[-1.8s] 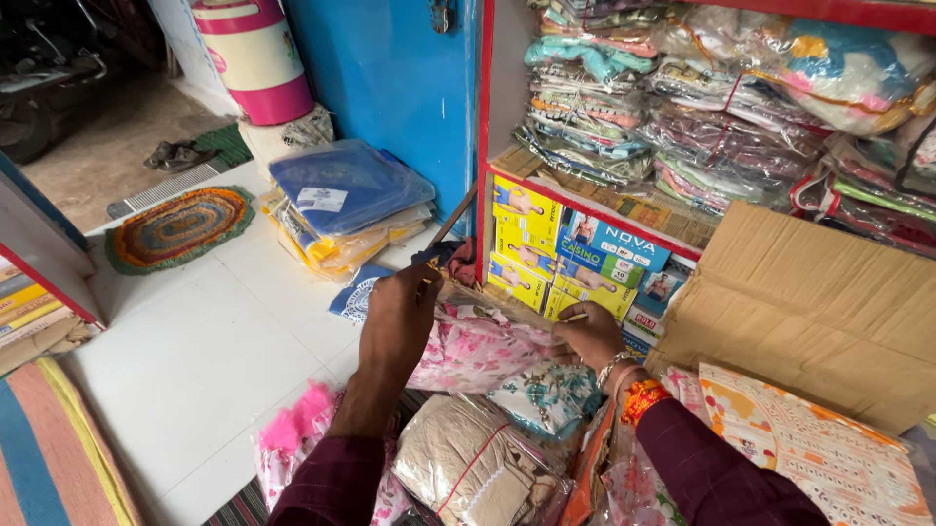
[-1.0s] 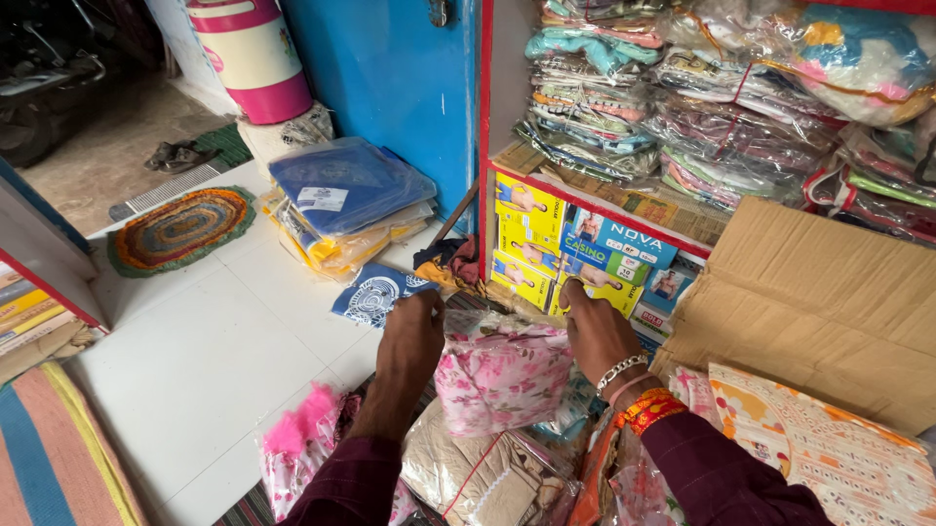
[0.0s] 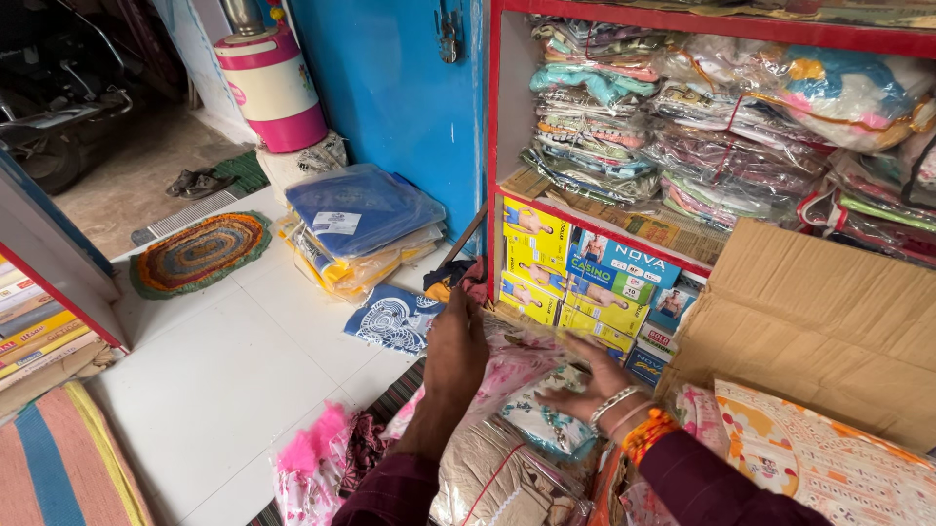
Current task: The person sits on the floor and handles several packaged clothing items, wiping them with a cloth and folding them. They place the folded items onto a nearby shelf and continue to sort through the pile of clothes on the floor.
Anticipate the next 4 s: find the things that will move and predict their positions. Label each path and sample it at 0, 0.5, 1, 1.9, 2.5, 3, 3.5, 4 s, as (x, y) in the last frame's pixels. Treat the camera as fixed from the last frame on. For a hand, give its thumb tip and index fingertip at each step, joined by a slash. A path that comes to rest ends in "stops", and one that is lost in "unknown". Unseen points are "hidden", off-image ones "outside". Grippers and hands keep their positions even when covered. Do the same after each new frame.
pink floral garment in clear plastic: (509, 365) (549, 342) (534, 334) (514, 283) (523, 337) (521, 331) (540, 321) (498, 304)
maroon patterned wiping cloth: (366, 438) (366, 438) (366, 438) (366, 438) (366, 438) (387, 412) (483, 258) (709, 293)
left hand: (476, 310)/(470, 309) (527, 404)/(529, 392) (467, 353)/(461, 386) (516, 333)/(473, 304) (386, 439)/(336, 413) (379, 433)/(372, 437) (456, 281)/(453, 275) (601, 343)/(565, 274)
right hand: (568, 337)/(577, 356) (544, 357)/(547, 358) (566, 328)/(562, 324) (595, 311)/(586, 308) (570, 332)/(565, 327) (561, 318)/(560, 309) (578, 287)/(565, 287) (611, 300)/(580, 289)

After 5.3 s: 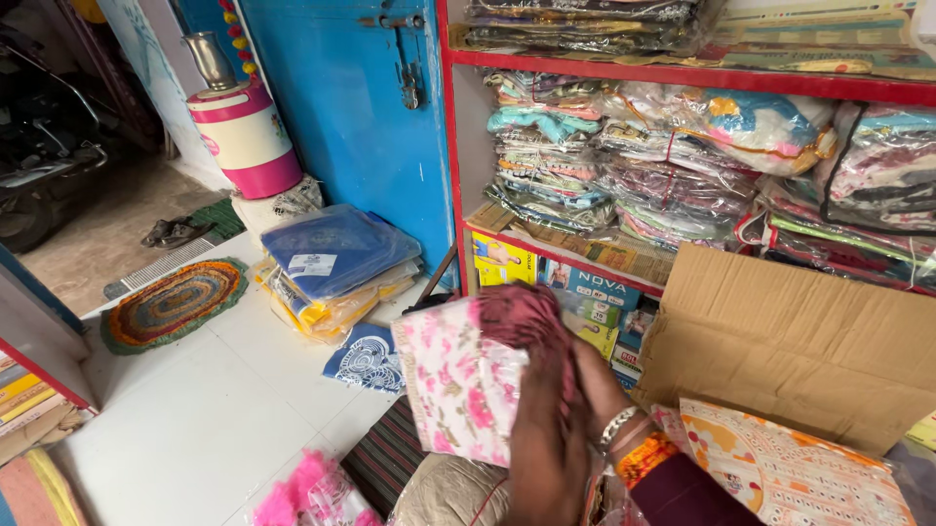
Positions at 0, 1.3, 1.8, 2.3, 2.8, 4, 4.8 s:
pink floral garment in clear plastic: (468, 377) (551, 409) (435, 363) (502, 379) (499, 358) (475, 366) (523, 409)
maroon patterned wiping cloth: (526, 329) (468, 338) (532, 376) (356, 312) (402, 362) (509, 284) (427, 347)
left hand: (567, 399)/(550, 342) (525, 369)/(510, 328) (535, 399)/(549, 357) (346, 314)/(337, 318) (413, 323)/(410, 315) (552, 344)/(534, 303) (425, 298)/(423, 298)
right hand: (558, 316)/(523, 319) (578, 323)/(549, 327) (532, 418)/(553, 340) (550, 388)/(566, 335) (583, 337)/(557, 335) (549, 337)/(535, 329) (563, 345)/(544, 336)

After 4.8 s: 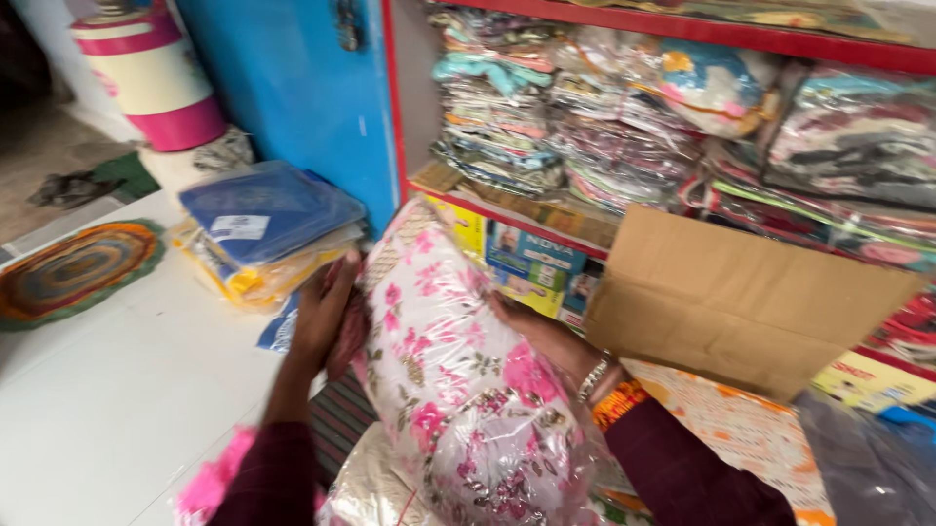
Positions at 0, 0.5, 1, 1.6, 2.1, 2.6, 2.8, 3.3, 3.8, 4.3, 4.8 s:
pink floral garment in clear plastic: (461, 373) (456, 369) (442, 300) (447, 271) (430, 320) (451, 295) (436, 331) (459, 319) (445, 295) (481, 288) (434, 359)
maroon patterned wiping cloth: (348, 314) (346, 282) (336, 229) (325, 294) (317, 333) (430, 353) (342, 292) (429, 276) (469, 295) (330, 337) (334, 303)
left hand: (351, 261)/(351, 261) (349, 246)/(332, 239) (388, 256)/(369, 232) (353, 262)/(344, 240) (365, 315)/(352, 283) (454, 342)/(460, 325) (353, 276)/(354, 262) (465, 313)/(456, 277) (480, 377)/(489, 320) (312, 315)/(296, 278) (367, 271)/(348, 230)
right hand: (500, 305)/(481, 297) (453, 315)/(464, 247) (452, 283)/(468, 238) (486, 257)/(489, 241) (477, 296)/(503, 291) (468, 295)/(433, 303) (483, 283)/(453, 288) (492, 276)/(456, 271) (526, 270)/(493, 275) (548, 254)/(519, 249) (457, 315)/(448, 301)

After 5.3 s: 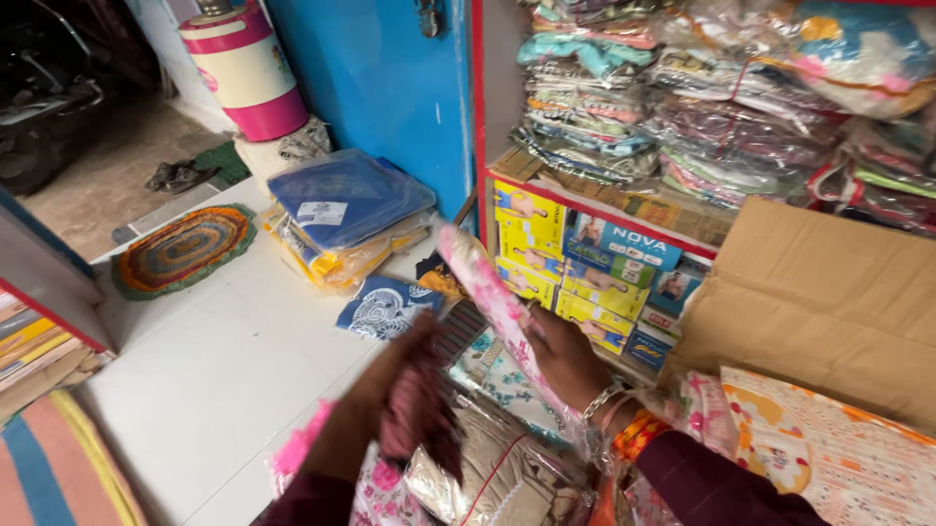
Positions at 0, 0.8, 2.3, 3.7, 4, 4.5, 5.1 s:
pink floral garment in clear plastic: (500, 314) (384, 365) (323, 381) stops
maroon patterned wiping cloth: (417, 413) (401, 404) (503, 434) (360, 332) (388, 362) (417, 483) (382, 455)
blue floral garment in clear plastic: (505, 383) (505, 383) (505, 383) (473, 336) (531, 321) (564, 313) (544, 319)
left hand: (423, 323)/(445, 348) (373, 360)/(396, 363) (556, 422)/(561, 400) (431, 343)/(443, 323) (459, 360)/(485, 336) (501, 405)/(482, 352) (422, 359)/(433, 370)
right hand: (525, 334)/(516, 299) (509, 343)/(513, 328) (621, 292)/(607, 296) (554, 340)/(538, 322) (602, 277)/(561, 282) (605, 293)/(581, 280) (664, 284)/(637, 284)

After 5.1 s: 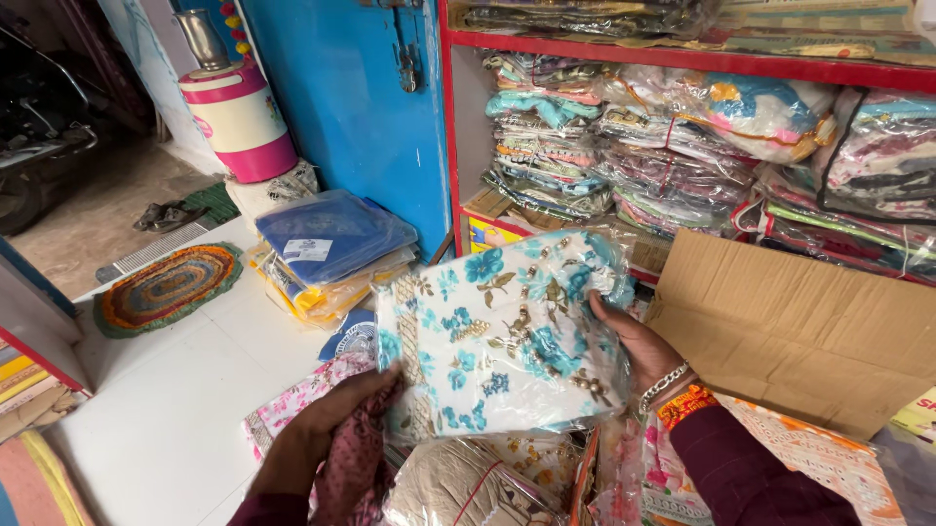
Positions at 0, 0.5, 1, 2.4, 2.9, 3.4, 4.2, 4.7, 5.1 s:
maroon patterned wiping cloth: (354, 460) (342, 432) (407, 326) (485, 278) (495, 306) (410, 294) (454, 313) (464, 343) (472, 332)
blue floral garment in clear plastic: (505, 336) (480, 321) (512, 313) (438, 232) (442, 259) (459, 333) (495, 367) (489, 334) (477, 309)
left hand: (392, 370)/(404, 384) (377, 353)/(373, 355) (338, 287)/(366, 279) (496, 280)/(472, 251) (504, 312)/(475, 281) (440, 292)/(430, 263) (484, 331)/(470, 297) (504, 323)/(461, 307) (488, 312)/(466, 296)
right hand: (599, 299)/(579, 301) (573, 323)/(568, 294) (541, 287)/(523, 285) (483, 273)/(460, 267) (482, 288)/(458, 285) (521, 292)/(506, 278) (498, 325)/(506, 289) (510, 330)/(500, 306) (502, 311)/(491, 290)

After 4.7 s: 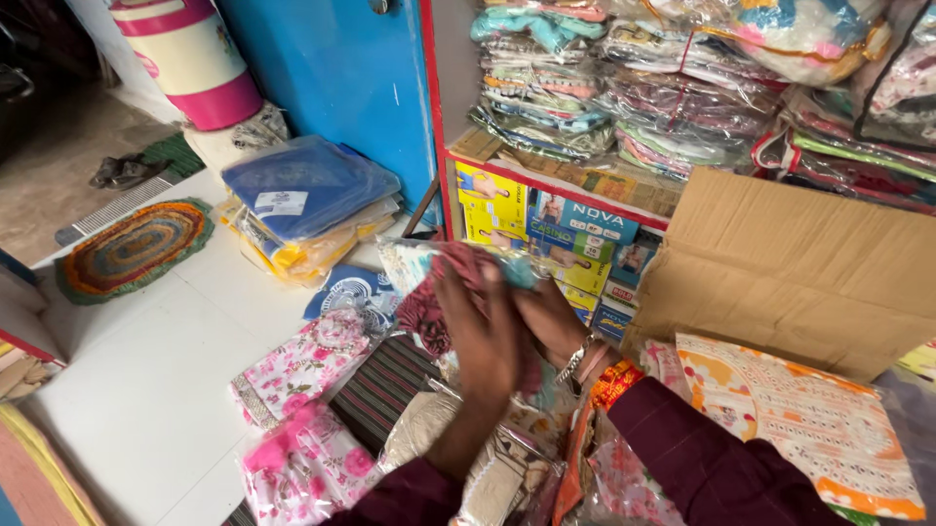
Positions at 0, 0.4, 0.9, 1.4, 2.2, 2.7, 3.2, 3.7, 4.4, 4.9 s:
maroon patterned wiping cloth: (446, 300) (453, 288) (392, 302) (407, 314) (366, 312) (374, 303) (445, 183) (430, 216) (429, 308) (474, 340)
blue floral garment in clear plastic: (475, 285) (468, 261) (496, 324) (520, 330) (490, 220) (549, 188) (441, 270) (475, 255) (503, 255) (501, 276)
left hand: (490, 276)/(440, 259) (470, 265)/(445, 246) (379, 237)/(387, 234) (393, 262)/(399, 267) (391, 266)/(387, 253) (388, 275)/(361, 266) (541, 231)/(515, 180) (473, 242)/(451, 204) (471, 258)/(458, 228) (501, 389)/(528, 338)
right hand: (497, 282)/(485, 256) (486, 263)/(473, 238) (521, 271)/(503, 256) (558, 244)/(535, 236) (706, 197)/(579, 178) (617, 178)/(575, 167) (533, 248)/(497, 241) (528, 230)/(503, 224) (587, 207)/(568, 232) (597, 230)/(575, 232)

